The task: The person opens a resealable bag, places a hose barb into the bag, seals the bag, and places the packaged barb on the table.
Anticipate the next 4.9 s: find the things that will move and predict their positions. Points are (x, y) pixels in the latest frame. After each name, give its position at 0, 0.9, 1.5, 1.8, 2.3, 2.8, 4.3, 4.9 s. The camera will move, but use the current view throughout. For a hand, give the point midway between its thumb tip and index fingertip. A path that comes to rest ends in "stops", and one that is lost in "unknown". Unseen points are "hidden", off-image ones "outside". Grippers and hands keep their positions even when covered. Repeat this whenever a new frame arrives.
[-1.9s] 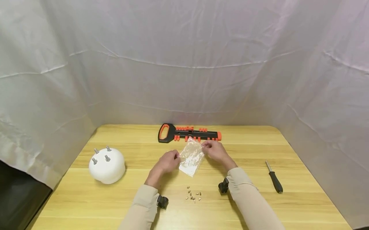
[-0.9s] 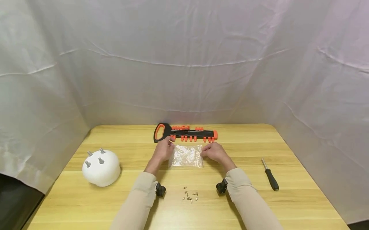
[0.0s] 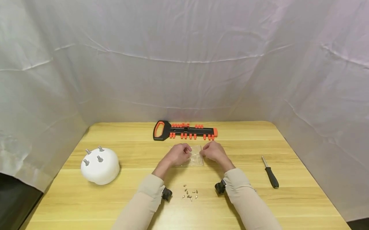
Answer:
left hand: (191, 153) (195, 154) (194, 153) (194, 154) (195, 154) (195, 153) (182, 150) (195, 149)
right hand: (203, 152) (197, 152) (195, 151) (195, 152) (195, 150) (195, 149) (200, 152) (200, 151)

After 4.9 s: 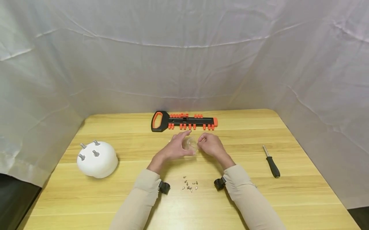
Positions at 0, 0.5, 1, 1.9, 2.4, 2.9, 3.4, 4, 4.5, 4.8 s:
small brass hose barb: (197, 183) (197, 183) (197, 183) (197, 183) (197, 183) (196, 182) (199, 160) (196, 148) hidden hidden
right hand: (199, 143) (200, 146) (201, 150) (198, 176) (197, 183) (199, 183) (200, 160) (197, 149) (197, 150) (197, 154)

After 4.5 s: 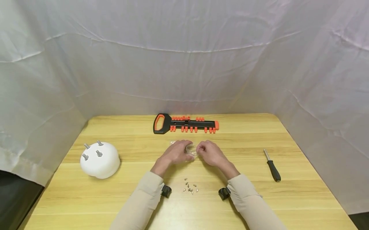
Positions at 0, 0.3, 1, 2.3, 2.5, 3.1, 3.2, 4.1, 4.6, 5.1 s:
small brass hose barb: (198, 190) (198, 190) (198, 190) (197, 190) (197, 189) (196, 169) (197, 164) hidden hidden hidden
right hand: (199, 152) (198, 156) (197, 181) (199, 192) (200, 191) (197, 170) (197, 166) (197, 153) (199, 153) (201, 162)

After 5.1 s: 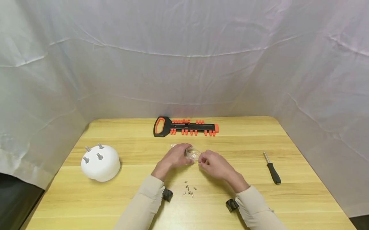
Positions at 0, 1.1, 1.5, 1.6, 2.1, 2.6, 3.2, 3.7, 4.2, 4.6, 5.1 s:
small brass hose barb: (195, 188) (195, 188) (195, 189) (195, 189) (194, 190) (195, 186) (197, 175) (199, 158) (195, 154) hidden hidden
right hand: (201, 164) (196, 189) (195, 190) (195, 190) (197, 190) (197, 186) (198, 173) (199, 157) (196, 155) (197, 159) (195, 168)

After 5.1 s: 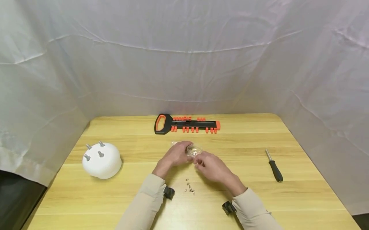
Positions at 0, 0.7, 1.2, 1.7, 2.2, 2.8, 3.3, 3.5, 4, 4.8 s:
small brass hose barb: (187, 180) (187, 180) (187, 180) (190, 178) (197, 163) (197, 153) hidden hidden hidden hidden
right hand: (196, 166) (189, 179) (190, 181) (192, 178) (199, 162) (198, 153) (200, 155) (200, 158) (195, 169) (188, 184)

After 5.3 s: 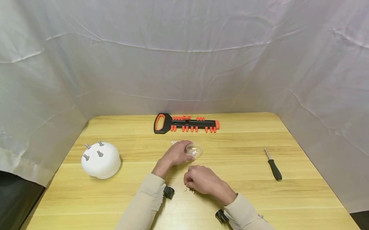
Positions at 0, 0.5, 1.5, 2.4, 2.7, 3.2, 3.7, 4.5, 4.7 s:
small brass hose barb: (186, 185) (188, 180) (196, 152) hidden hidden hidden hidden hidden hidden
small brass hose barb: (190, 185) (190, 185) (190, 185) (190, 185) (190, 185) (190, 185) (190, 184) (192, 182) (194, 175)
right hand: (188, 185) (190, 178) (198, 152) (198, 158) (197, 164) (194, 174) (192, 184) (194, 182) (195, 174)

